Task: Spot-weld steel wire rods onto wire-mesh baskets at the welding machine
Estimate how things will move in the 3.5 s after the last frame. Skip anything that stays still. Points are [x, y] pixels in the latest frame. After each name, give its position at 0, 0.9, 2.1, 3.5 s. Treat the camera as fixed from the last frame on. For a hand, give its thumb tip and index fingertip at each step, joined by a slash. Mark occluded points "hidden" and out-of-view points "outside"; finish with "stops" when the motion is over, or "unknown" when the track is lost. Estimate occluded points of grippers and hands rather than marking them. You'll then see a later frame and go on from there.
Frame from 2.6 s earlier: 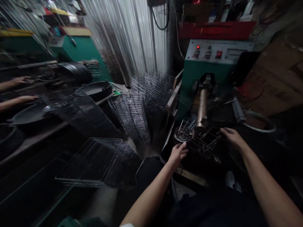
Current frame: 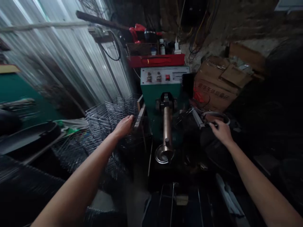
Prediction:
wire-mesh basket: [182, 205] [182, 205] outside outside
right hand: [210, 124]/[209, 123] [210, 121]/[205, 119] outside/[213, 204] outside

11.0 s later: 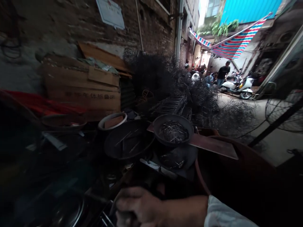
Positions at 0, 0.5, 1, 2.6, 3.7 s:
wire-mesh basket: [108, 218] outside outside outside hidden
right hand: [120, 200]/[119, 204] outside/[117, 221] [136, 216]/[131, 214] outside/[137, 205] [170, 138]/[171, 136]

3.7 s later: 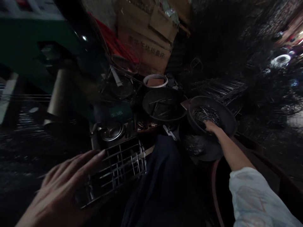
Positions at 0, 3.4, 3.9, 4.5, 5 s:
wire-mesh basket: hidden hidden [93, 167] [89, 168] [82, 169]
bunch of short steel rods: [205, 117] [217, 122] [141, 154] [128, 157] [115, 165]
right hand: [201, 125]/[203, 123] [212, 116]/[212, 119] [137, 160]/[131, 158] [115, 161]/[104, 161] [109, 164]/[92, 161]

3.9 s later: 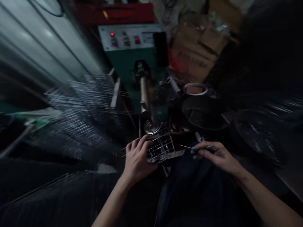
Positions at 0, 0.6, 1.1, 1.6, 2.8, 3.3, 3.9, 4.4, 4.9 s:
wire-mesh basket: [156, 148] [149, 148] [145, 147] [146, 145] [145, 143] [145, 142] [148, 143] [146, 138] [144, 139]
bunch of short steel rods: [199, 149] [183, 148] [169, 152] [168, 153] [162, 144] [163, 143] [163, 140] [161, 134] [159, 133]
left hand: [155, 159]/[152, 144] [149, 158]/[146, 143] [145, 157]/[143, 142] [142, 157]/[142, 143] [140, 151]/[139, 137] [141, 149]/[139, 135] [144, 148]/[140, 136] [141, 143]/[138, 129] [140, 141]/[138, 128]
right hand: [200, 152]/[193, 149] [173, 148]/[167, 145] [164, 150]/[156, 143] [163, 151]/[156, 146] [156, 142]/[150, 136] [156, 141]/[150, 135] [155, 138]/[152, 136] [153, 132]/[153, 133] [152, 131]/[153, 131]

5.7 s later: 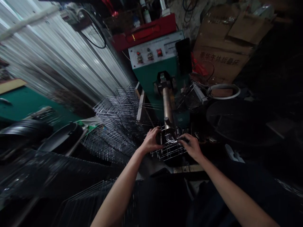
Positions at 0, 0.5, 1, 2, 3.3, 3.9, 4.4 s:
wire-mesh basket: [168, 145] [166, 145] [171, 155] [193, 155] [192, 150] [187, 144] [185, 142]
bunch of short steel rods: [185, 141] [209, 159] [202, 171] hidden hidden hidden hidden
left hand: [165, 146]/[163, 132] [155, 161]/[144, 141] [159, 169]/[152, 148] [187, 167]/[174, 147] [185, 159]/[176, 145] [181, 151]/[173, 140] [179, 145]/[171, 134]
right hand: [179, 140]/[178, 140] [202, 157]/[203, 160] [196, 168]/[200, 168] [188, 166]/[181, 164] [187, 157]/[178, 157] [182, 149]/[178, 150] [181, 141]/[182, 142]

